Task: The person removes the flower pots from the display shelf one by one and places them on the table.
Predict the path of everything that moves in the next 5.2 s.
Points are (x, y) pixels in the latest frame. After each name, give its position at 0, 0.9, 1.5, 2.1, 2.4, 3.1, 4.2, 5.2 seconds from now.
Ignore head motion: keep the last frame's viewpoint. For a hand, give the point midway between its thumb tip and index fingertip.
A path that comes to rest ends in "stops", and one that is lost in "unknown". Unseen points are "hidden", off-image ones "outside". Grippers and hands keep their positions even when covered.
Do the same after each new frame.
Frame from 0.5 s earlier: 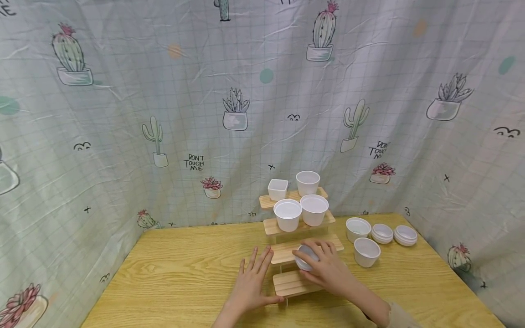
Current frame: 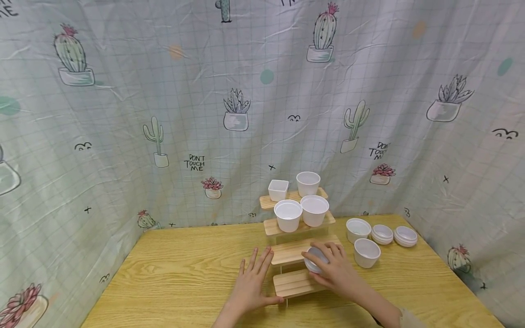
small shallow round white pot: (316, 261) (335, 262) (350, 261) (369, 258) (377, 258) (391, 256) (397, 251) (392, 253)
right hand: (305, 266) (323, 267) (337, 264) (358, 259) (366, 258) (382, 256) stops

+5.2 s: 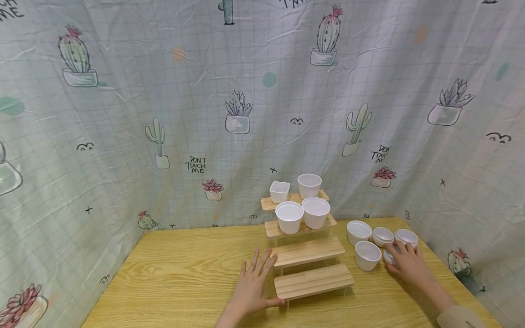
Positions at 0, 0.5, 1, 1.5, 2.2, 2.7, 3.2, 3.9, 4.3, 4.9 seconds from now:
right hand: (385, 256) (382, 256) (390, 258) (387, 262) (363, 255) (347, 244) (332, 234) (315, 219) (309, 215) (304, 213)

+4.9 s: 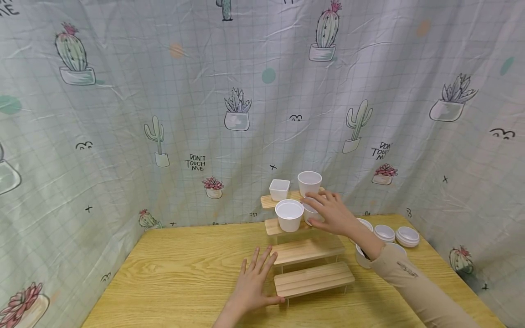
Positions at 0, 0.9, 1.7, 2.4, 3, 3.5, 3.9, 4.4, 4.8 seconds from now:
wide round white pot: (316, 210) (317, 210) (326, 215) (341, 227) (353, 234) (364, 241) (373, 244) (385, 249) (394, 251)
right hand: (304, 210) (305, 212) (314, 215) (329, 227) (340, 234) (351, 241) (360, 244) (373, 248) (380, 251)

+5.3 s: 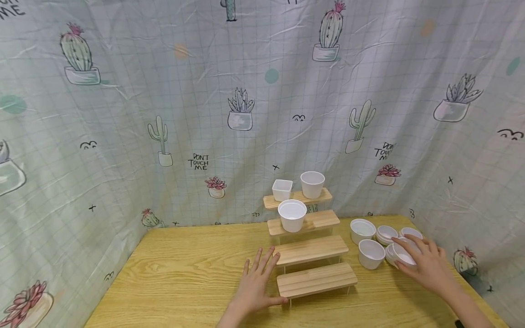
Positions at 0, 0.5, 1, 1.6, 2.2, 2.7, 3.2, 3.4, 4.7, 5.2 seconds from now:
wide round white pot: (407, 253) (414, 252) (421, 250) (428, 252) (429, 258) stops
right hand: (394, 253) (400, 250) (407, 245) (414, 247) (417, 252) (413, 256) (412, 254) (411, 253) (398, 248) (375, 248)

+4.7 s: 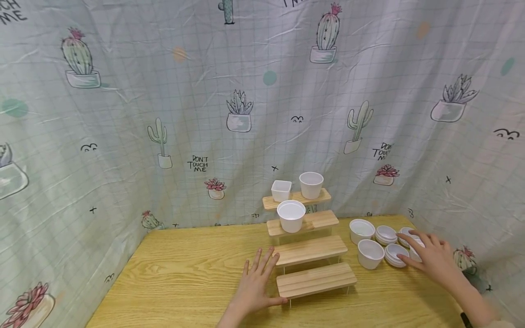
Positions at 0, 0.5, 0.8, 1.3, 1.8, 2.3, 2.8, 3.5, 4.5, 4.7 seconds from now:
right hand: (397, 248) (374, 247) (368, 249) (350, 246) (332, 241) (311, 231) (295, 221) (282, 214) (276, 215) (276, 215)

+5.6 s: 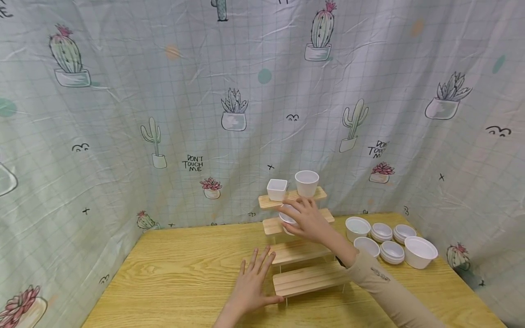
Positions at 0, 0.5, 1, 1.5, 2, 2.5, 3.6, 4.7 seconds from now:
round white pot with thick rim: (291, 218) (296, 221) (302, 225) (306, 229) (316, 234) (327, 241) (350, 253) (372, 264)
right hand: (278, 217) (282, 221) (287, 226) (291, 229) (302, 235) (312, 243) (334, 251) (356, 262)

